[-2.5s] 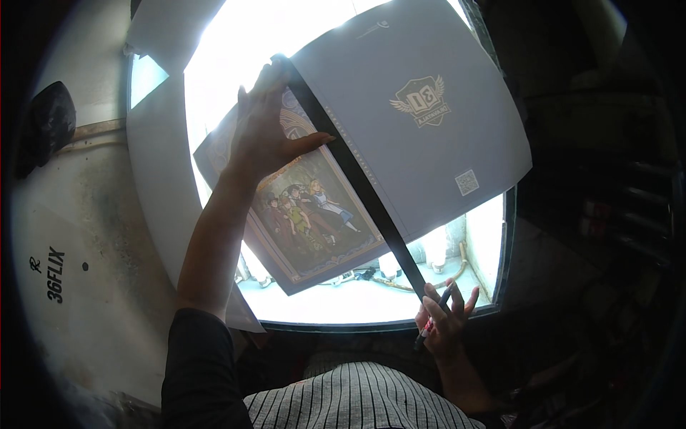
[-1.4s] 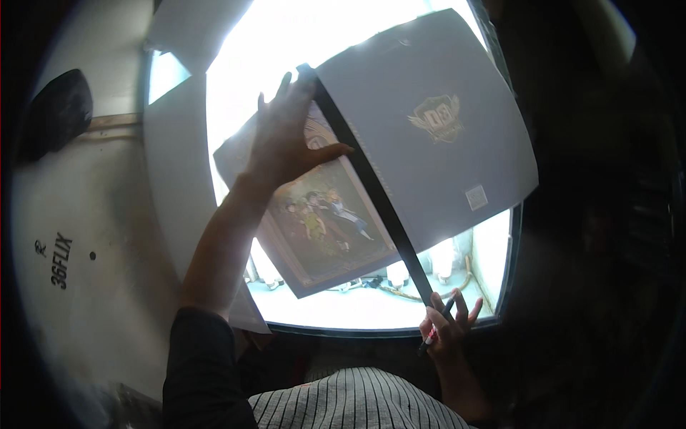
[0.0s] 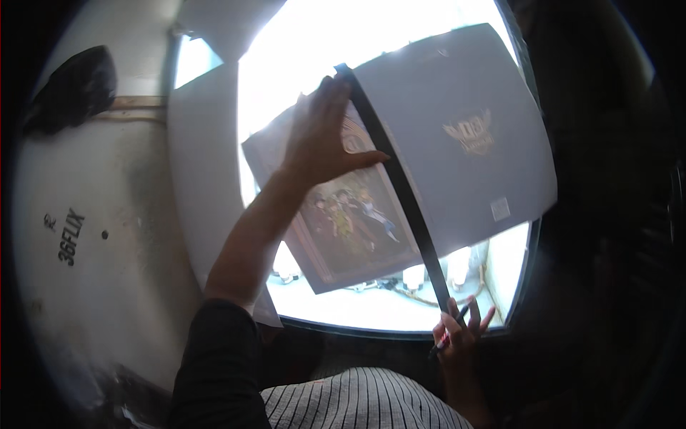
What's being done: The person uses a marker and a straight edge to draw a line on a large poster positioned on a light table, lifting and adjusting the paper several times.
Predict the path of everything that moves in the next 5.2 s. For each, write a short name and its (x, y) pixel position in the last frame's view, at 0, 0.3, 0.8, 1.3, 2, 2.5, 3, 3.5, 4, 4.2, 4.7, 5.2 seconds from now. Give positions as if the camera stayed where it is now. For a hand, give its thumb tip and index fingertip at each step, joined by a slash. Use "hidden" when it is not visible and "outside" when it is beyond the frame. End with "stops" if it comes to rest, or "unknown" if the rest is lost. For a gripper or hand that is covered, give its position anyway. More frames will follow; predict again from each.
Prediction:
purple illustrated poster sheet: (399, 172) (399, 172) (399, 172) (399, 172) (399, 172) (399, 172) (399, 172) (399, 172) (409, 158) (353, 50) outside outside
purple illustrated poster sheet: (206, 177) (206, 177) (206, 177) (206, 177) (206, 177) (206, 177) (206, 177) (206, 177) (206, 177) (206, 177) (206, 177) (239, 244)
long black straight edge: (407, 198) (401, 200) (392, 198) (393, 198) (394, 198) (405, 192) (406, 194) (408, 197) (405, 181) (429, 166) (430, 171) (485, 159)
marker pen with red and white label: (449, 330) (445, 332) (445, 331) (446, 332) (446, 332) (433, 137) (405, 97) (486, 330) (457, 314) (449, 310) (447, 313) (500, 296)
right hand: (445, 319)/(443, 315) (440, 318)/(441, 313) (438, 317)/(440, 314) (439, 317)/(441, 314) (438, 318)/(440, 314) (407, 123)/(416, 111) (379, 92)/(382, 84) (464, 318)/(472, 308) (442, 308)/(453, 294) (439, 305)/(447, 292) (421, 314)/(445, 285) (497, 288)/(526, 274)

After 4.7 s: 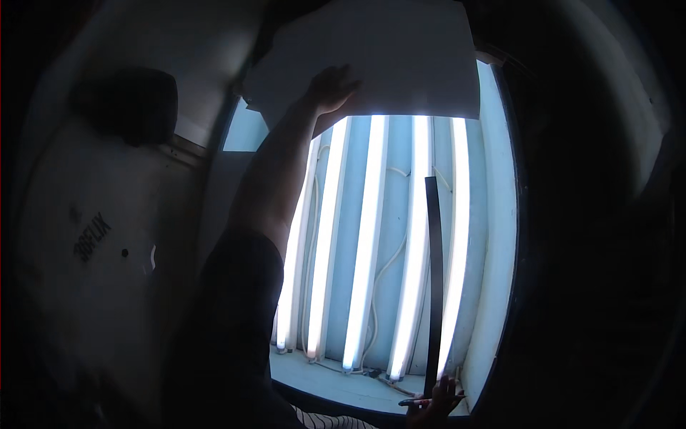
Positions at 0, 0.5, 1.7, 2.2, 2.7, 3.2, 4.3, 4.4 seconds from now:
purple illustrated poster sheet: (370, 64) (379, 141) stops
purple illustrated poster sheet: (223, 204) (268, 307) (372, 316) (376, 311) stops
long black straight edge: (436, 284) (483, 278) (441, 304) (439, 299) (442, 301) (438, 325) (431, 327) (433, 328)
marker pen with red and white label: (429, 401) (478, 390) (450, 405) (443, 410) (441, 412) (440, 423) stops
left hand: (361, 79)/(351, 61) (287, 318)/(267, 291) (424, 250)/(416, 217) (428, 250)/(421, 211) (431, 252)/(423, 210) (420, 249)/(422, 198) stops
right hand: (405, 399)/(431, 378) (477, 384)/(504, 373) (438, 399)/(451, 389) (438, 401)/(444, 396) (437, 403)/(442, 399) (428, 413)/(440, 411) (423, 414)/(432, 412) (423, 414)/(433, 412)

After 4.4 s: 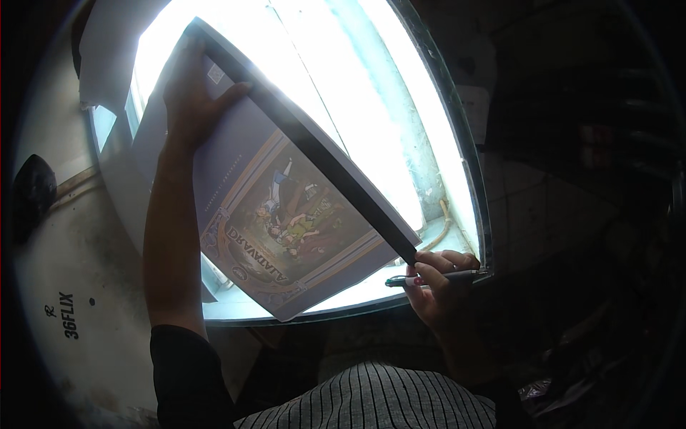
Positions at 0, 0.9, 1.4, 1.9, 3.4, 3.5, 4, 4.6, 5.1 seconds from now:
long black straight edge: (311, 147) (300, 137) (312, 125) (311, 124) (299, 126) (296, 137) (308, 142) (305, 114) (302, 113)
marker pen with red and white label: (434, 279) (427, 277) (437, 273) (437, 274) (436, 276) (430, 277) (433, 278) (440, 235) outside
right hand: (406, 273)/(413, 264) (410, 269)/(417, 266) (414, 267)/(424, 263) (414, 265)/(423, 263) (412, 270)/(423, 267) (408, 269)/(418, 265) (409, 267)/(420, 266) (436, 262)/(435, 184) (206, 7)/outside

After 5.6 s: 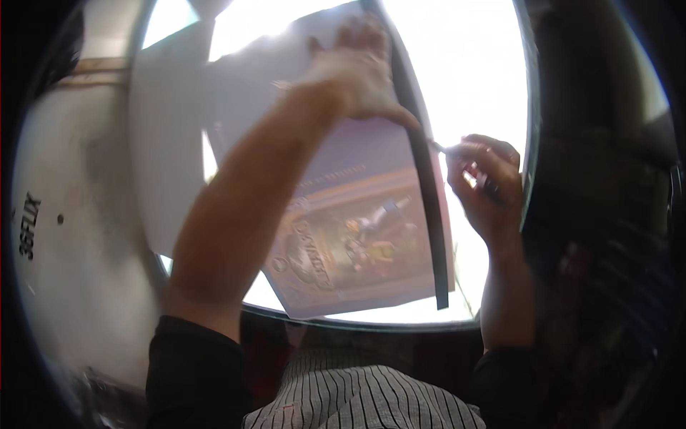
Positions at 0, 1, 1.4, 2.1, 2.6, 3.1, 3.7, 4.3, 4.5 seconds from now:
purple illustrated poster sheet: (332, 174) (389, 159) (405, 150) (395, 148) (392, 142) (394, 128) stops
long black straight edge: (421, 156) (467, 176) (521, 191) (412, 149) (382, 139) (377, 129) stops
marker pen with red and white label: (467, 167) (479, 313) (465, 312) (404, 302) (383, 298) (418, 288) stops
left hand: (409, 121)/(378, 23) (415, 218)/(433, 148) (410, 186)/(434, 125) (383, 117)/(370, 56) (381, 115)/(368, 53) (367, 109)/(351, 43) (368, 110)/(348, 40) stops
right hand: (453, 161)/(453, 149) (450, 304)/(497, 286) (451, 310)/(467, 293) (397, 301)/(387, 286) (378, 300)/(364, 284) (407, 287)/(406, 265) stops

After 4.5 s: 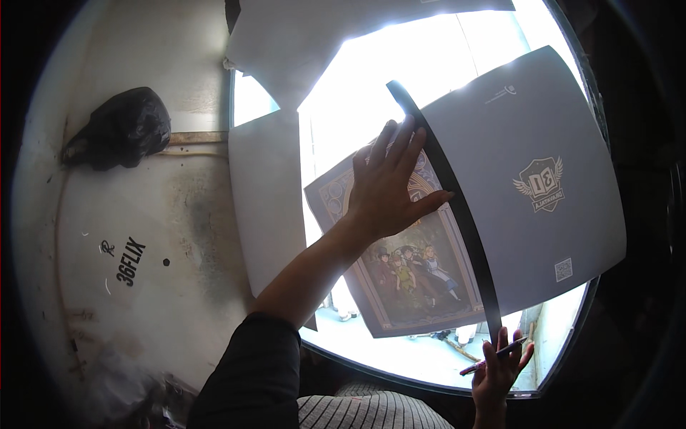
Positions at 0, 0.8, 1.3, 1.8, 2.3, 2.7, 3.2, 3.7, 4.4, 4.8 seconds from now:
long black straight edge: (461, 212) (450, 224) (449, 223) (449, 223) (477, 230) (473, 217) (458, 223) (471, 233) (462, 235) (460, 235)
marker pen with red and white label: (493, 356) (495, 358) (494, 357) (494, 357) (530, 351) (471, 120) (522, 313) (497, 361) stops
right hand: (481, 354)/(483, 337) (479, 355)/(483, 341) (480, 353)/(483, 340) (480, 353)/(484, 340) (501, 359)/(511, 340) (450, 123)/(451, 111) (514, 304)/(517, 302) (488, 356)/(497, 345) (484, 356)/(489, 348) (484, 356)/(488, 348)

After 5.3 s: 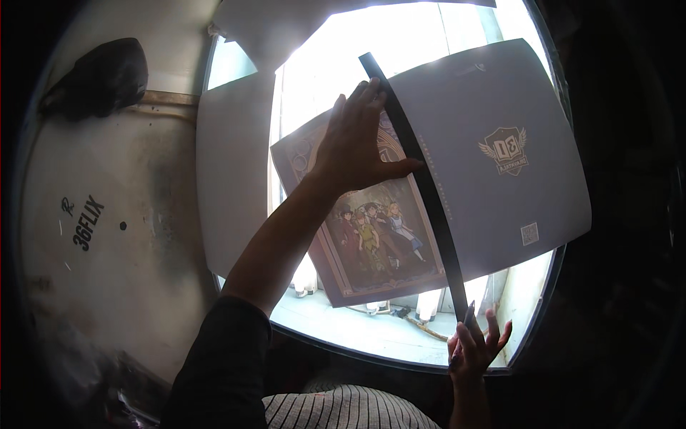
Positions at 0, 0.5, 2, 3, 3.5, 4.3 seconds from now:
purple illustrated poster sheet: (437, 180) (437, 180) (437, 180) (401, 39) outside (351, 0)
purple illustrated poster sheet: (233, 172) (233, 172) (233, 172) (233, 172) (233, 172) (276, 230)
long black straight edge: (427, 188) (431, 188) (434, 198) (461, 169) (456, 168) (542, 180)
marker pen with red and white label: (463, 335) (465, 335) (476, 249) (469, 332) (469, 330) (491, 350)
right hand: (458, 332)/(459, 321) (460, 332)/(461, 321) (464, 248)/(465, 232) (461, 326)/(465, 314) (460, 324)/(464, 310) (501, 348)/(508, 327)

